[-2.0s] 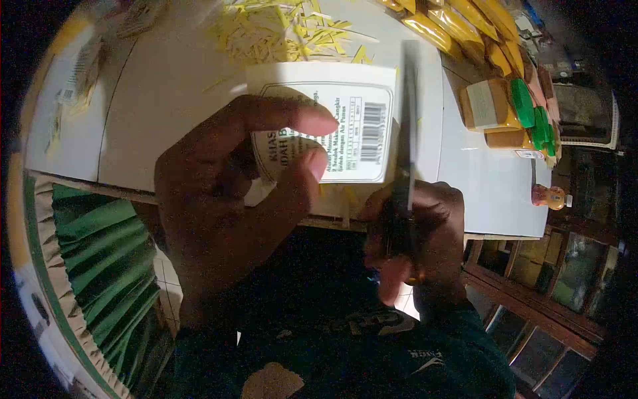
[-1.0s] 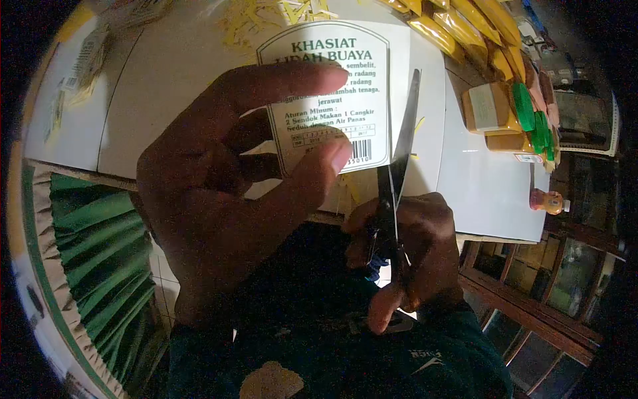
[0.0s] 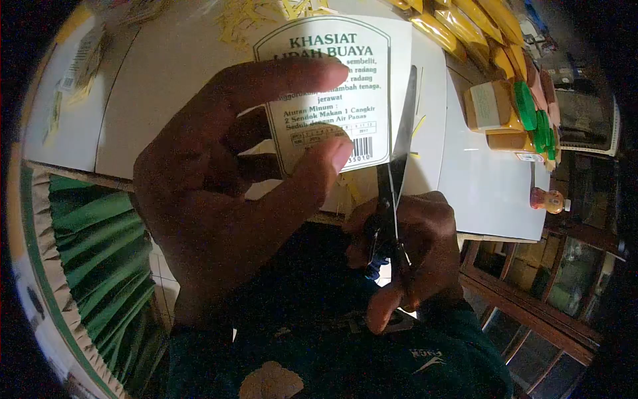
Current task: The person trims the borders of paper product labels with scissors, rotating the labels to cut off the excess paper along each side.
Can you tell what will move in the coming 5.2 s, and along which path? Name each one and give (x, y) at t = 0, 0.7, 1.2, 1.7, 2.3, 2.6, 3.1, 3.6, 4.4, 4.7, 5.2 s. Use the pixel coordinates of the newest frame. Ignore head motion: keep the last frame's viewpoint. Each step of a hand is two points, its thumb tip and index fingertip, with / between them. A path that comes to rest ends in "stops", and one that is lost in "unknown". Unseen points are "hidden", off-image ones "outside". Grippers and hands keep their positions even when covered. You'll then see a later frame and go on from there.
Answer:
metal scissors with amber handles: (389, 209) (386, 211) (385, 209) (385, 208) (402, 163) (438, 172) (408, 189) stops
white label with green print: (327, 96) (323, 94) (322, 93) (326, 95) (347, 108) (307, 106) (332, 114) stops
left hand: (338, 151)/(309, 69) (340, 149)/(310, 66) (347, 142)/(308, 67) (343, 147)/(311, 70) (361, 163)/(337, 92) (333, 133)/(310, 78) (350, 172)/(321, 96) (345, 176)/(324, 109) (343, 177)/(321, 103) (349, 177)/(323, 103) (353, 177)/(325, 101)
right hand: (380, 331)/(359, 216) (355, 313)/(361, 231) (357, 304)/(363, 230) (345, 292)/(363, 229) (380, 197)/(370, 205) (421, 312)/(379, 186) (388, 342)/(361, 210) (371, 329)/(365, 211) (381, 337)/(364, 210) stops

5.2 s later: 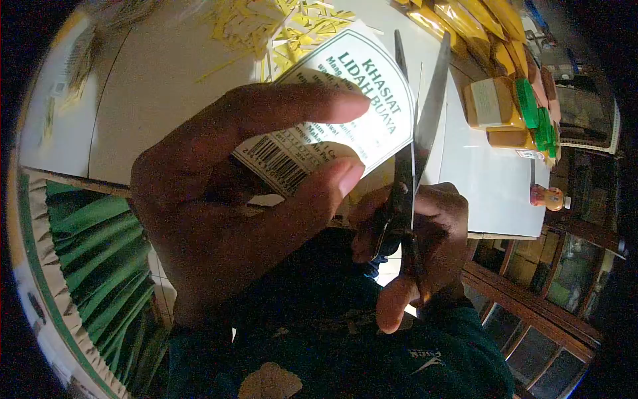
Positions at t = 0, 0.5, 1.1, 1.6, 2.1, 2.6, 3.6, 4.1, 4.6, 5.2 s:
metal scissors with amber handles: (406, 188) (407, 190) (408, 189) (408, 188) (429, 175) (403, 189) (401, 184) (403, 186) (429, 178) (439, 179)
white label with green print: (329, 116) (324, 115) (317, 113) (314, 112) (317, 107) (316, 131) (321, 135) (316, 134) (302, 130) hidden
left hand: (353, 184)/(322, 101) (344, 181)/(317, 93) (328, 164)/(284, 97) (332, 156)/(294, 96) (327, 155)/(322, 99) (326, 165)/(312, 97) (320, 160)/(315, 111) (309, 163)/(306, 108) (300, 155)/(297, 96) unknown
right hand: (378, 340)/(365, 213) (385, 340)/(374, 221) (384, 334)/(377, 223) (385, 321)/(386, 221) (414, 296)/(385, 206) (389, 342)/(366, 212) (378, 329)/(370, 219) (379, 327)/(376, 219) (398, 260)/(382, 205) (439, 245)/(400, 165)

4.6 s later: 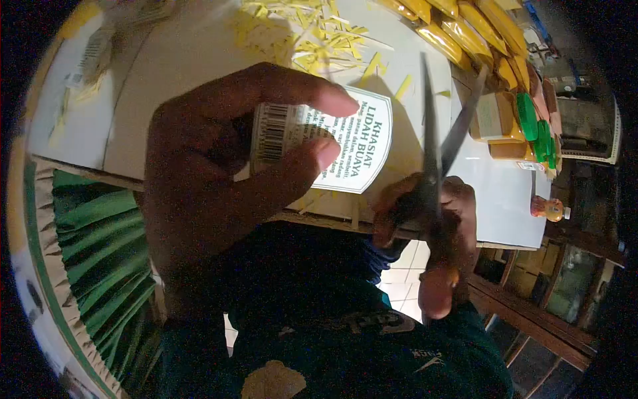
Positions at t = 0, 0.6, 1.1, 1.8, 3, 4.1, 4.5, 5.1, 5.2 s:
metal scissors with amber handles: (433, 185) (442, 187) (448, 205) (400, 248) (391, 277) (386, 264) (391, 259) (430, 199) (447, 218)
white label with green print: (321, 138) (48, 104) hidden hidden (46, 139) stops
white label with green print: hidden (94, 55) (97, 47) (87, 78) (348, 160) (344, 155) (356, 163) (347, 132) (346, 133)
left hand: (325, 159)/(320, 107) (34, 111)/(31, 122) (83, 74)/(69, 79) unknown
right hand: (405, 256)/(389, 210) (441, 245)/(406, 174) (438, 293)/(400, 198) (360, 334)/(361, 249) (345, 357)/(351, 269) (345, 328)/(365, 271) (350, 328)/(367, 268) (378, 283)/(376, 214) (423, 313)/(385, 215)

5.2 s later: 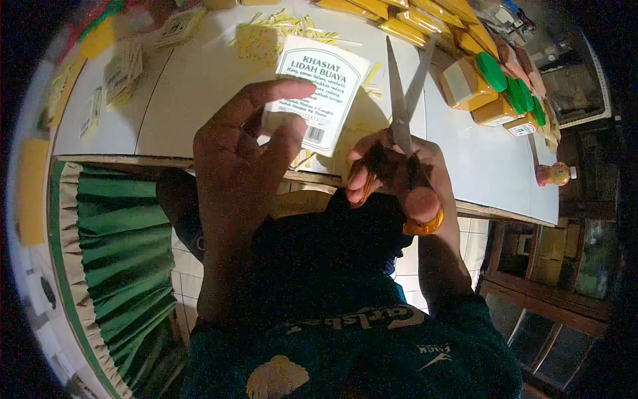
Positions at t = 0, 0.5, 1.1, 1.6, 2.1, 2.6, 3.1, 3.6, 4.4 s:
metal scissors with amber handles: (401, 130) (388, 180) (387, 177) (383, 172) (385, 133) (387, 171) (384, 181) (381, 180) (381, 175)
white label with green print: (317, 95) (312, 103) (314, 105) (311, 106) (317, 90) (296, 84) (313, 94) (318, 96) (321, 97)
left hand: (302, 125)/(302, 95) (298, 135)/(300, 105) (302, 134)/(309, 103) (302, 131)/(306, 104) (310, 111)/(319, 90) (287, 100)/(286, 83) (309, 136)/(306, 89) (315, 134)/(309, 89) (320, 136)/(314, 88)
right hand: (399, 211)/(359, 152) (378, 296)/(365, 197) (361, 276)/(370, 200) (356, 258)/(371, 202) (351, 217)/(372, 168) (400, 271)/(361, 185) (389, 304)/(363, 205) (385, 300)/(360, 203) (380, 292)/(362, 202)

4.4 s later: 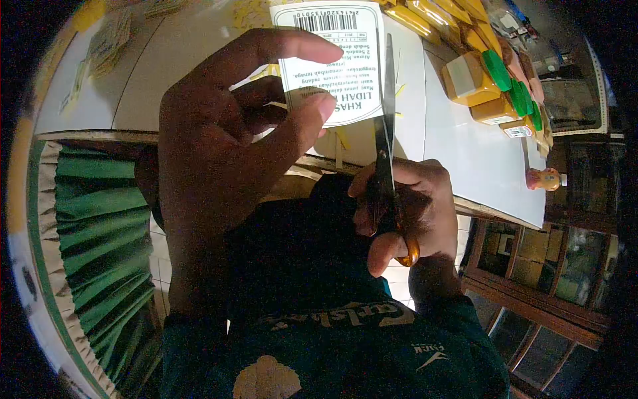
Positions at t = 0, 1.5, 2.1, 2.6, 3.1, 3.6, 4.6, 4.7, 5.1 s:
metal scissors with amber handles: (385, 162) (376, 164) (382, 168) (389, 151) (409, 149) (380, 167) (383, 157) stops
white label with green print: (331, 65) (327, 73) (336, 88) (346, 99) (314, 86) (314, 84) (315, 79) stops
left hand: (325, 109)/(323, 55) (321, 108)/(321, 68) (330, 128)/(331, 81) (332, 140)/(340, 102) (303, 106)/(308, 72) (313, 113)/(310, 69) (314, 105)/(316, 71) (317, 105)/(319, 69) (316, 100)/(318, 67)
right hand: (382, 292)/(359, 190) (341, 265)/(357, 199) (364, 284)/(354, 191) (371, 258)/(361, 174) (402, 259)/(366, 169) (380, 300)/(351, 189) (356, 270)/(365, 187) (353, 263)/(365, 187) (350, 255)/(364, 187)

